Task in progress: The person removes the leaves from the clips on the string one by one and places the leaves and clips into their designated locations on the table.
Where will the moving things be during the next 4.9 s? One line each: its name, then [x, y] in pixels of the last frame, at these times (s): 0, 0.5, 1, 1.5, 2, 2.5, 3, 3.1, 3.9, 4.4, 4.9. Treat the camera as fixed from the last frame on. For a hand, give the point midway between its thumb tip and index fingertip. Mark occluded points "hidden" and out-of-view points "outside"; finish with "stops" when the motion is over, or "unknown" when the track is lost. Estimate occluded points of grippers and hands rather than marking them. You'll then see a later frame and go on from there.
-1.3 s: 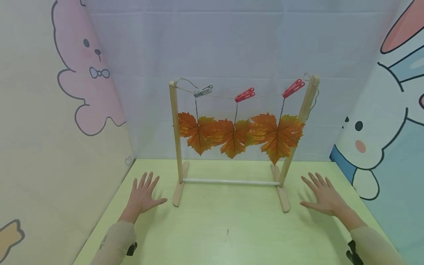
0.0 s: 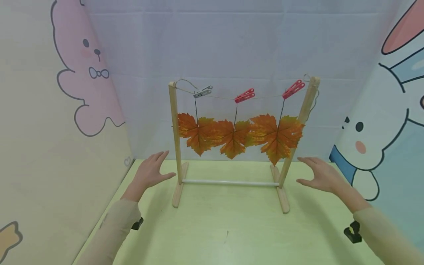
left hand: [170, 163] [175, 155] [180, 149] [183, 139] [188, 130] [192, 119] [194, 113] [194, 113] [197, 111] stops
right hand: [297, 170] [293, 168] [289, 169] [281, 160] [275, 151] [265, 140] [256, 132] [253, 130] [232, 114] [222, 103] [212, 94]

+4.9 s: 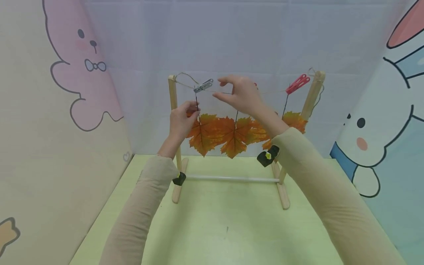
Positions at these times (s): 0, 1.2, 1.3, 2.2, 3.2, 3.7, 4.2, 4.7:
orange maple leaf: [201, 134] [202, 132] [202, 132] [200, 134] [203, 157] [193, 162] [182, 169] [173, 178]
gray clothespin: [203, 86] [202, 88] [202, 88] [207, 81] [224, 92] [235, 106] [247, 121] [256, 135]
left hand: [198, 108] [198, 108] [198, 108] [198, 111] [200, 131] [189, 138] [179, 146] [174, 154]
right hand: [214, 88] [207, 84] [207, 85] [213, 80] [229, 91] [238, 105] [251, 120] [260, 134]

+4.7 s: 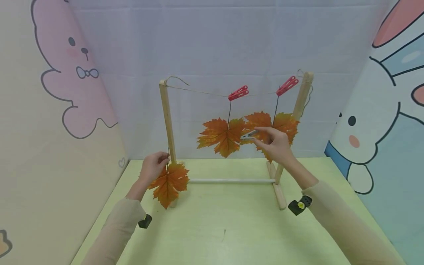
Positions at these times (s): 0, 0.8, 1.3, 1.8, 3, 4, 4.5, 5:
orange maple leaf: [168, 183] [161, 201] [158, 210] [160, 221] [164, 235] [160, 234] stops
gray clothespin: [249, 136] [255, 157] [257, 167] [256, 175] [256, 188] [261, 197] [261, 200] [263, 201]
left hand: [169, 158] [164, 173] [165, 181] [170, 191] [177, 212] [173, 213] stops
right hand: [253, 136] [259, 157] [261, 167] [260, 175] [258, 188] [263, 198] [266, 202] [266, 203]

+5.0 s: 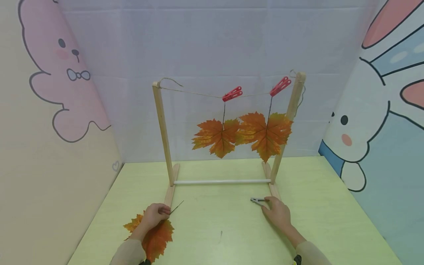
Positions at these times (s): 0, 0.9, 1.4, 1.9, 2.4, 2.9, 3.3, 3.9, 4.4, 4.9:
left hand: [169, 214] [163, 197] [169, 180] [177, 170] [182, 160] [191, 150] [199, 142] [210, 129] [217, 122] [222, 115]
right hand: [262, 203] [263, 199] [262, 190] [260, 181] [254, 170] [252, 156] [254, 144] [252, 126] [248, 103] [242, 92]

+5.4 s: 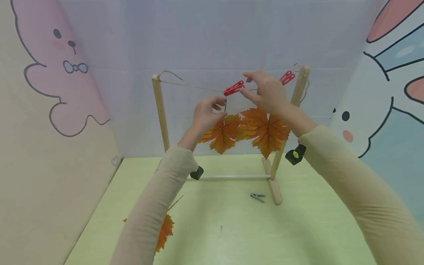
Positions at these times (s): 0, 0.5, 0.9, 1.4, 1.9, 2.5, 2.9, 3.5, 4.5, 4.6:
orange maple leaf: [222, 133] [223, 133] [223, 134] [220, 135] [219, 137] [216, 141] [212, 145] [205, 154] [193, 170] [191, 172]
red clothespin: [234, 88] [234, 89] [234, 89] [235, 90] [236, 84] [237, 82] [238, 88] [242, 100] [250, 133] [251, 136]
left hand: [226, 107] [227, 107] [227, 109] [225, 109] [225, 111] [221, 114] [216, 117] [211, 126] [198, 141] [196, 143]
right hand: [241, 82] [237, 86] [237, 86] [239, 87] [242, 82] [242, 80] [242, 85] [246, 99] [253, 132] [254, 135]

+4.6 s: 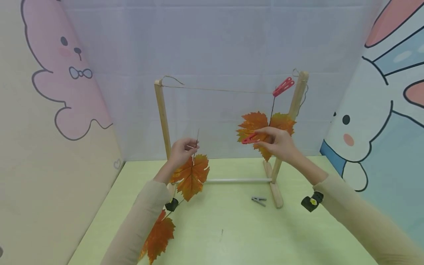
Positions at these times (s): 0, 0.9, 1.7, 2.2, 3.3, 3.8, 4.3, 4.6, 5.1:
orange maple leaf: [191, 175] [187, 190] [184, 206] [186, 218] [188, 231] stops
red clothespin: [251, 139] [258, 161] [258, 183] [256, 189] [257, 198] [257, 203] [260, 209] [260, 210] [260, 212]
left hand: [197, 146] [192, 159] [188, 173] [191, 184] [192, 197] stops
right hand: [254, 139] [261, 162] [260, 183] [259, 189] [258, 198] [258, 202] [261, 207] [262, 210] [263, 212]

